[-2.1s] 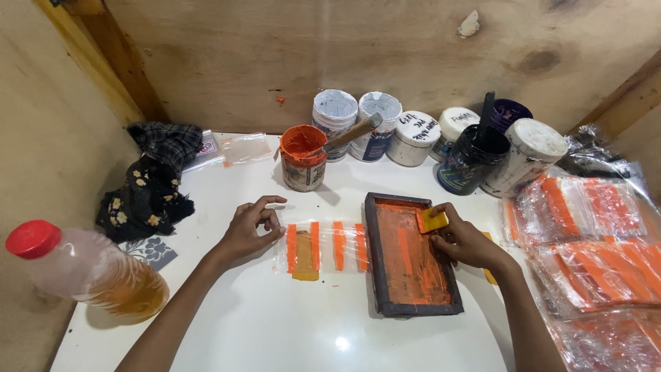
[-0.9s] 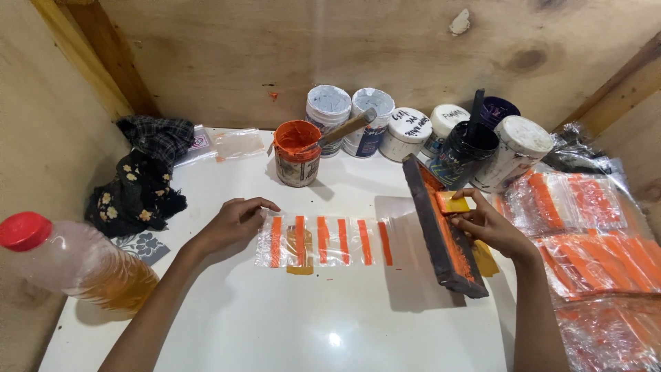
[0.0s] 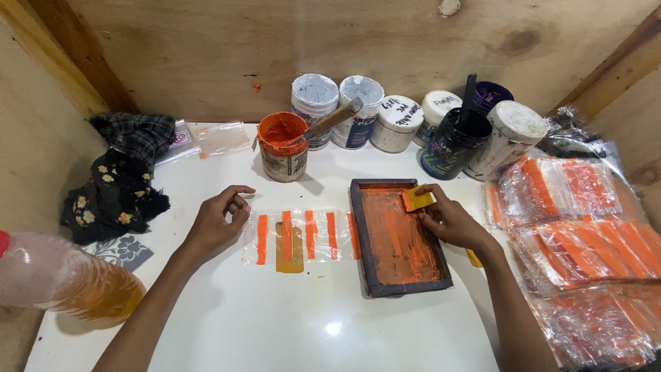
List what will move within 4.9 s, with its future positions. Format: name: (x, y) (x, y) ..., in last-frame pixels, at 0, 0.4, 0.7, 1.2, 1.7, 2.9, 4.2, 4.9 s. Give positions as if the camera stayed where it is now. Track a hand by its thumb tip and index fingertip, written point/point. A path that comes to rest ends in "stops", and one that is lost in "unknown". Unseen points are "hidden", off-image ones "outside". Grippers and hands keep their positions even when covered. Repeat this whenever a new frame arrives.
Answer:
dark wooden screen-printing frame with orange ink: (400, 237) (399, 236) (400, 237) (427, 213) (397, 229) (377, 232) stops
small yellow squeegee: (418, 199) (417, 199) (419, 199) (443, 185) (415, 195) (394, 194) (362, 186) (370, 230)
clear plastic strip with orange stripes: (322, 236) (321, 235) (321, 235) (316, 234) (304, 229) stops
left hand: (244, 212)/(253, 194) (243, 211)/(250, 193) (243, 211)/(250, 193) (241, 214)/(245, 216) (243, 192)/(240, 186) (343, 286)/(341, 258) (350, 290)/(343, 262) (350, 290)/(343, 260)
right hand: (424, 216)/(418, 195) (423, 215)/(416, 195) (423, 214)/(418, 195) (449, 205)/(447, 182) (420, 212)/(417, 191) (395, 209)/(396, 185) (371, 189)/(365, 183) (384, 234)/(378, 228)

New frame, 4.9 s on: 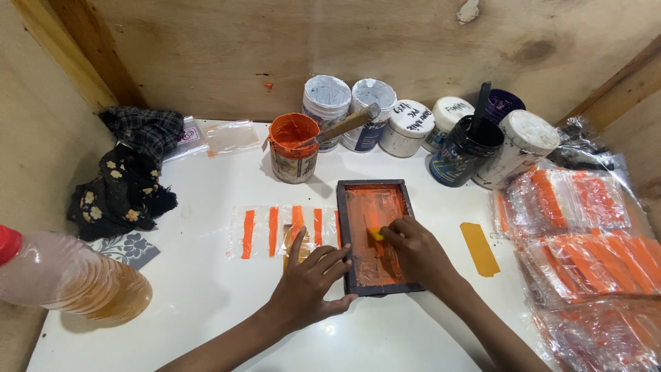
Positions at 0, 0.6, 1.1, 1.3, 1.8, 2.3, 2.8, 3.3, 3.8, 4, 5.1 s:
small yellow squeegee: (376, 236) (385, 253) (389, 258) (389, 262) (386, 258) (376, 217) (375, 192) (406, 184) (401, 203) stops
left hand: (355, 297)/(349, 266) (354, 298)/(348, 268) (353, 299)/(347, 269) (353, 299)/(347, 271) (352, 299)/(348, 271) (353, 298)/(349, 271) (353, 298)/(349, 271) (348, 290)/(348, 263) (230, 214)/(228, 200) (232, 216)/(232, 205) (231, 217)/(227, 196)
right hand: (390, 240)/(384, 234) (397, 262)/(394, 245) (394, 249)/(384, 241) (391, 254)/(382, 246) (379, 256)/(380, 242) (373, 214)/(372, 204) (375, 189)/(376, 178) (418, 172)/(415, 163) (413, 198)/(412, 185) (410, 198)/(411, 187) (407, 219)/(401, 189)

